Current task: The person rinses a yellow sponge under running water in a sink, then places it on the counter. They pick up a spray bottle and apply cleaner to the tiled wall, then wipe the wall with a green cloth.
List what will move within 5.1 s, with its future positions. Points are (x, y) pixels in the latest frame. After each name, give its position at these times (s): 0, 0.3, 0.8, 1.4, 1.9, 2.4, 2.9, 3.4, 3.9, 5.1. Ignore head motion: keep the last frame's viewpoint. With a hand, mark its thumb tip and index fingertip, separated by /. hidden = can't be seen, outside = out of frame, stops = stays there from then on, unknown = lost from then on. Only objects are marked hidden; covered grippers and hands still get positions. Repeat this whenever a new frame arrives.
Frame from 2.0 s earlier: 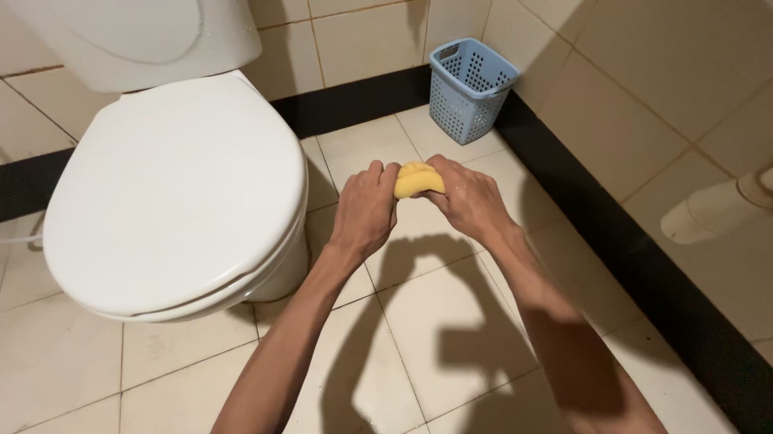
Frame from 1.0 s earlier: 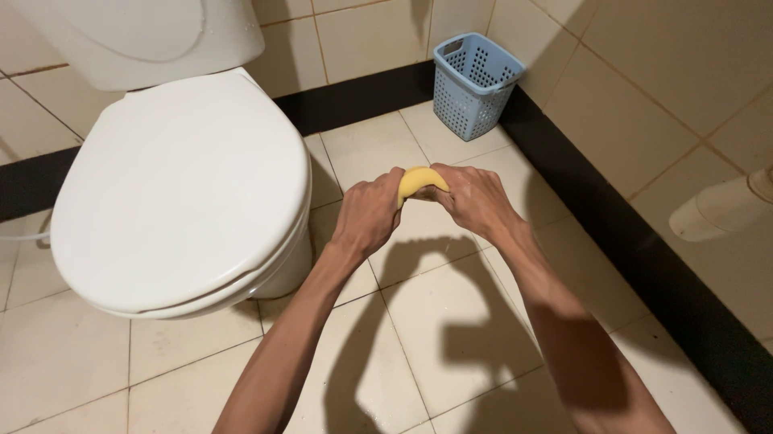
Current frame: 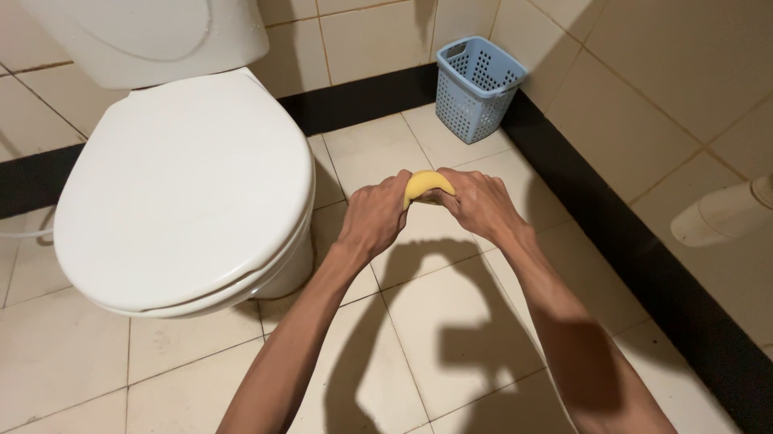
yellow sponge: (428, 182) (428, 183) (429, 181) (434, 180) (407, 164) (260, 134) outside hidden hidden outside
left hand: (400, 198)/(401, 188) (402, 198)/(402, 188) (401, 198)/(403, 186) (405, 195)/(408, 184) (388, 193)/(381, 142) (236, 184)/(222, 115) (146, 64)/outside unknown
right hand: (434, 194)/(431, 187) (435, 195)/(432, 187) (435, 194)/(432, 186) (437, 193)/(435, 186) (412, 186)/(422, 132) (287, 162)/(283, 91) (203, 31)/outside unknown

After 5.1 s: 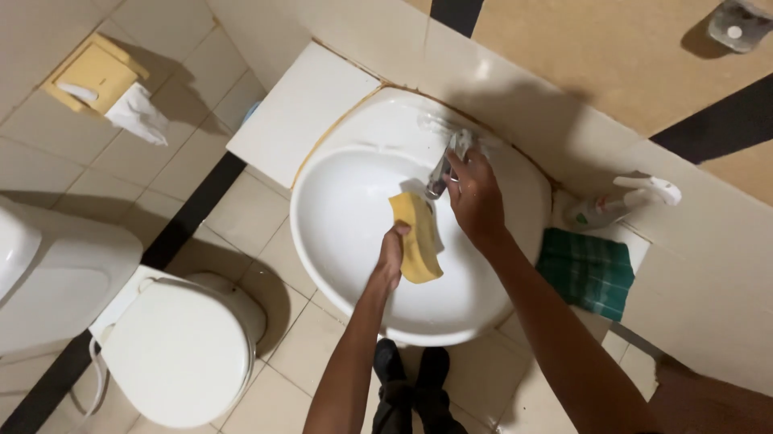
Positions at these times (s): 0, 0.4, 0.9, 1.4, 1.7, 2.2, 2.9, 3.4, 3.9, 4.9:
yellow sponge: (417, 237) (423, 236) (434, 241) (432, 239) (425, 241) (421, 239) (394, 222) (378, 223) (382, 228) (408, 216)
left hand: (405, 227)/(416, 222) (408, 224)/(421, 224) (417, 225)/(429, 227) (406, 223)/(425, 225) (396, 226)/(416, 225) (384, 225)/(405, 233) (379, 226)/(358, 223) (362, 231)/(340, 227) (367, 237)/(346, 230) (395, 219)/(374, 210)
right hand: (447, 181)/(450, 153) (456, 184)/(453, 152) (458, 182)/(457, 152) (452, 221)/(471, 183) (441, 240)/(442, 223) (441, 240)/(436, 222) (417, 233)/(427, 205) (401, 233)/(409, 203) (406, 237)/(416, 222) (433, 220)/(440, 197)

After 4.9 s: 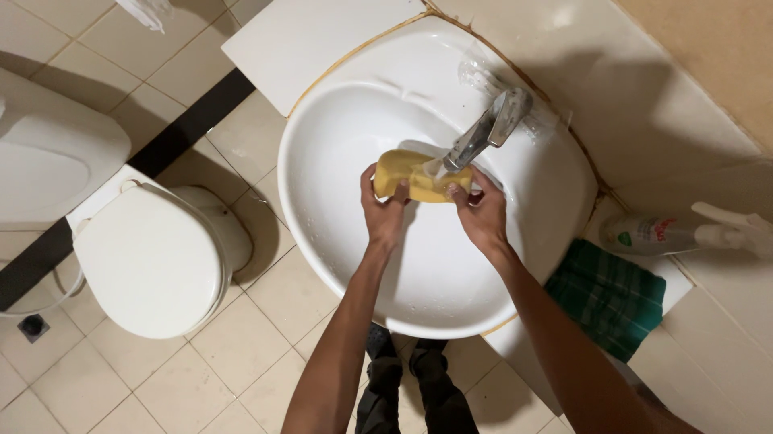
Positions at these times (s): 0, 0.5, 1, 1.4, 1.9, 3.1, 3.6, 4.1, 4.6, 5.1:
yellow sponge: (422, 178) (453, 178) (458, 171) (432, 167) (417, 165) (422, 164) (472, 178) (498, 183) (494, 181) (442, 174)
left hand: (404, 179)/(382, 164) (432, 179)/(414, 170) (437, 167)/(419, 157) (413, 164)/(396, 157) (394, 167)/(378, 158) (400, 175)/(383, 152) (440, 190)/(440, 165) (471, 179)/(470, 158) (468, 174)/(459, 148) (421, 168)/(413, 157)
right hand: (450, 189)/(464, 163) (477, 187)/(499, 166) (483, 181)/(504, 170) (457, 178)/(478, 155) (440, 189)/(468, 164) (456, 179)/(472, 157) (495, 196)/(517, 169) (509, 207)/(535, 181) (503, 203)/(530, 181) (471, 185)/(486, 163)

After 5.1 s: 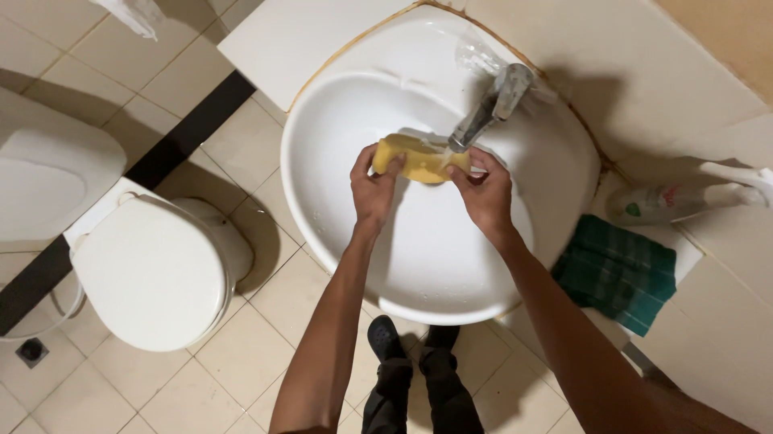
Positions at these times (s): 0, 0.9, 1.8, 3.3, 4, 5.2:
yellow sponge: (422, 159) (398, 161) (386, 178) (406, 199) (406, 201) (414, 205)
left hand: (400, 155)/(392, 145) (388, 163)/(356, 151) (375, 175)/(347, 178) (395, 221)/(382, 181) (387, 218)/(388, 189) (399, 219)/(406, 202)
right hand: (450, 168)/(464, 146) (476, 164)/(514, 116) (439, 220)/(448, 160) (415, 217)/(424, 177) (425, 218)/(424, 186) (414, 216)/(417, 198)

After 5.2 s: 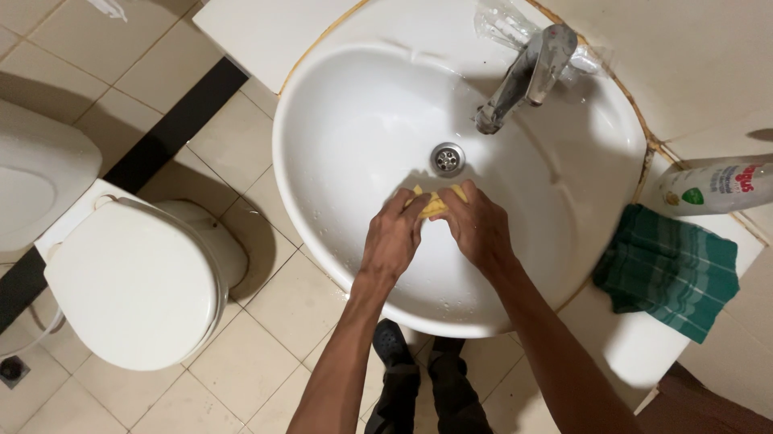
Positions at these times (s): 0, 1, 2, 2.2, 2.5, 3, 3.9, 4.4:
left hand: (419, 220)/(426, 198) (404, 219)/(406, 187) (402, 227)/(402, 196) (413, 234)/(415, 177) (412, 224)/(414, 190) (409, 223)/(415, 199) (412, 220)/(413, 206) (413, 227)/(397, 177)
right hand: (437, 215)/(441, 194) (448, 214)/(455, 183) (445, 217)/(448, 198) (429, 232)/(448, 170) (427, 222)/(443, 182) (430, 221)/(436, 197) (430, 220)/(434, 204) (434, 218)/(446, 171)

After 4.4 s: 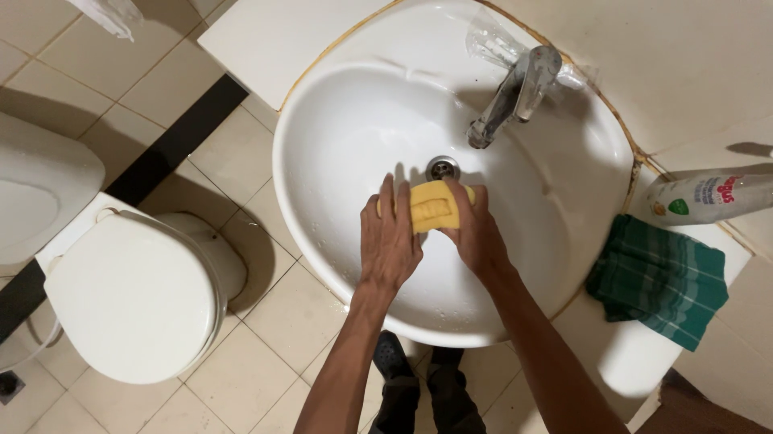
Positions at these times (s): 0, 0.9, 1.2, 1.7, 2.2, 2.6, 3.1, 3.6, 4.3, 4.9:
yellow sponge: (432, 206) (438, 210) (438, 211) (436, 223) (432, 217) (438, 227) (474, 254) (640, 361) outside (722, 347)
left hand: (416, 235)/(401, 185) (411, 235)/(415, 201) (414, 233)/(420, 189) (408, 235)/(424, 208) (412, 232)/(421, 207) (410, 243)/(427, 219) (436, 282)/(445, 220) (534, 412)/(589, 312) outside (578, 418)/(631, 341)
right hand: (437, 226)/(450, 180) (433, 232)/(448, 186) (434, 239)/(439, 182) (434, 234)/(439, 213) (424, 231)/(437, 202) (428, 235)/(436, 220) (483, 290)/(501, 221) (633, 404)/(723, 299) outside (752, 396)/outside

